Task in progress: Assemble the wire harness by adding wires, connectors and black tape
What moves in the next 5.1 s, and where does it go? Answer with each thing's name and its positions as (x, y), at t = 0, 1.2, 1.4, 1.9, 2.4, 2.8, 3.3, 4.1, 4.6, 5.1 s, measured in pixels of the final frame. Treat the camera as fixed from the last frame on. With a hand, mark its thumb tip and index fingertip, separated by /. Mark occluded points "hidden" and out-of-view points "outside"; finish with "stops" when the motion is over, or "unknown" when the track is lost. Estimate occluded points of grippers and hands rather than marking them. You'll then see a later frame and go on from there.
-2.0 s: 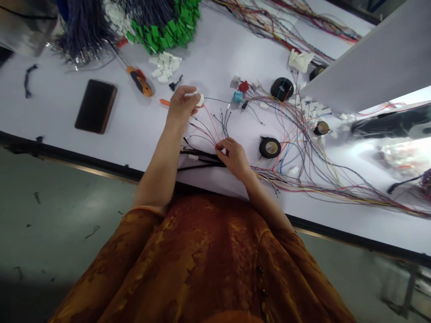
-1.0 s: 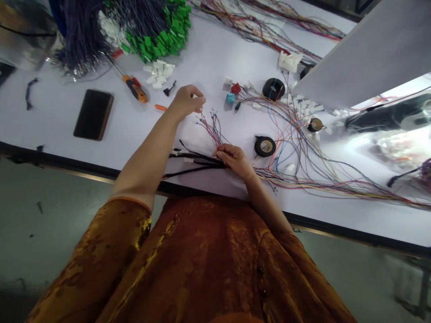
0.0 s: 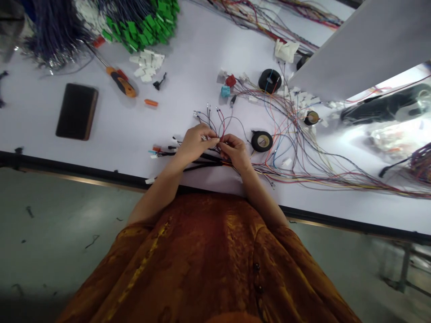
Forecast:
white plastic connector: (204, 138) (200, 137) (200, 136) (192, 137) (182, 128) (175, 117) (175, 116) (178, 117) (178, 115) (183, 118)
multicolored wire harness with black sleeves: (226, 161) (226, 162) (226, 162) (227, 163) (220, 163) (222, 162) (220, 162) stops
left hand: (218, 140)/(217, 140) (215, 138)/(214, 139) (215, 137)/(213, 137) (201, 122)/(198, 125) (178, 109)/(184, 112) (166, 107)/(173, 108) (166, 107)/(175, 105) (169, 105)/(181, 107) (168, 105)/(181, 107) (176, 111)/(187, 112)
right hand: (217, 142)/(220, 144) (218, 143)/(218, 140) (214, 144)/(217, 143) (218, 138)/(224, 139) (201, 140)/(201, 134) (192, 121)/(191, 124) (189, 120)/(191, 124) (190, 123)/(191, 132) stops

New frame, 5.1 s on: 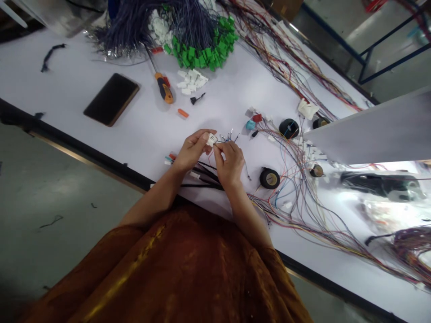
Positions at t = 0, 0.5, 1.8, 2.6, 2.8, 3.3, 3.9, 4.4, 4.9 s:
white plastic connector: (211, 140) (208, 137) (209, 152) (208, 149) (208, 148) (208, 148) (208, 149) (220, 154) (220, 154)
left hand: (209, 133)/(216, 135) (207, 130)/(210, 129) (205, 133)/(203, 140) (203, 129)/(203, 140) (203, 129)/(204, 140) (204, 130)/(205, 139) (205, 130)/(204, 139) (216, 145)/(215, 134) (232, 180)/(231, 182)
right hand: (216, 146)/(214, 151) (232, 144)/(230, 141) (244, 197)/(244, 190) (244, 174)/(239, 174) (242, 182)/(240, 183) (236, 199)/(234, 191) (236, 190)/(235, 188) (236, 188)/(235, 188) (239, 187)/(236, 187)

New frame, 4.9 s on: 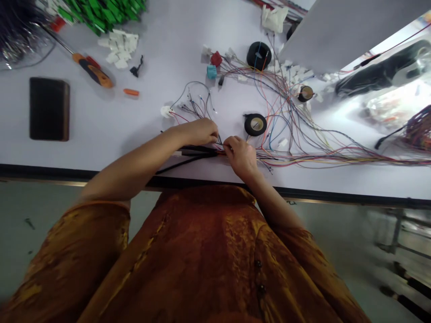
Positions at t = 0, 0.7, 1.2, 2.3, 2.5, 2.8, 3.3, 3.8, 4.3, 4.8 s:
white plastic connector: (166, 111) (166, 111) (166, 111) (166, 111) (166, 111) (172, 104) (164, 93) (160, 96) stops
left hand: (216, 141)/(215, 144) (218, 137)/(217, 136) (210, 115)/(207, 119) (213, 115)/(217, 108) (196, 121)/(203, 116) (176, 116)/(174, 104) (163, 90)/(168, 94) (158, 91)/(169, 96) stops
right hand: (225, 144)/(223, 147) (224, 141)/(225, 146) (230, 136)/(227, 141) (241, 104)/(239, 116) (231, 98)/(230, 109) (195, 92)/(199, 100) (187, 102)/(191, 110) (184, 98)/(186, 105) (188, 108)/(188, 114) (189, 112)/(188, 119)

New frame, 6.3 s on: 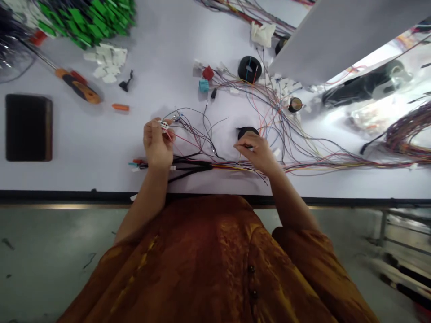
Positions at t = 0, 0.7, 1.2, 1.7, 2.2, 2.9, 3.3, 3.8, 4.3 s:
left hand: (153, 117)/(159, 122) (220, 158)/(221, 160) (218, 161)/(217, 164) (217, 160)/(217, 162) (218, 161)/(221, 159) (209, 158)/(209, 154) (214, 160)/(211, 156) (198, 121)/(199, 137) (216, 149)/(215, 147)
right hand: (237, 146)/(236, 150) (243, 163)/(241, 167) (238, 169)/(236, 170) (238, 168)/(236, 170) (235, 162)/(233, 165) (228, 166)/(227, 164) (235, 166)/(233, 154) (240, 164)/(235, 163) (229, 159)/(228, 160)

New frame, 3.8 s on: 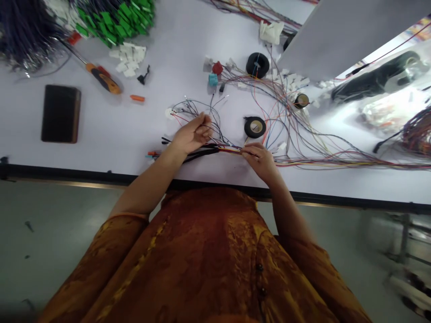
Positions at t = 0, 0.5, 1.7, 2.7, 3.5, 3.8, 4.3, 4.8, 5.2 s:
white plastic connector: (170, 113) (170, 113) (170, 113) (172, 106) (174, 110) (173, 109) (172, 104) (175, 106) (177, 106)
multicolored wire harness with black sleeves: (223, 150) (223, 151) (219, 145) (216, 141) (212, 145) (212, 145) (211, 142) stops
left hand: (207, 107)/(207, 124) (222, 134)/(222, 134) (207, 97)/(207, 107) (164, 94)/(170, 93) (161, 93)/(174, 98) (161, 94)/(171, 99) (164, 94)/(169, 96) (168, 97)/(172, 97) (176, 99)/(177, 98)
right hand: (245, 153)/(241, 153) (234, 149)/(234, 151) (197, 80)/(204, 92) (195, 70)/(196, 79) (185, 110)/(191, 118) (186, 112)/(190, 119) (185, 109)/(189, 115) (188, 114)/(189, 122) (188, 110)/(194, 117)

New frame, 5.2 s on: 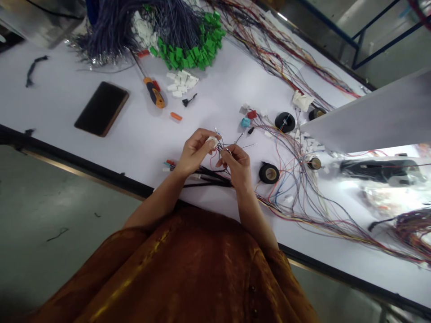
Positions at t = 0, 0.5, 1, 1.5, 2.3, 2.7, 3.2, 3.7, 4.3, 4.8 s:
left hand: (217, 142)/(217, 138) (217, 141)/(216, 138) (219, 143)/(218, 140) (222, 147)/(223, 144) (211, 140)/(218, 134) (209, 134)/(215, 133) (206, 131)/(214, 132) (209, 134)/(216, 133) (206, 131)/(214, 136) (206, 133)/(214, 139)

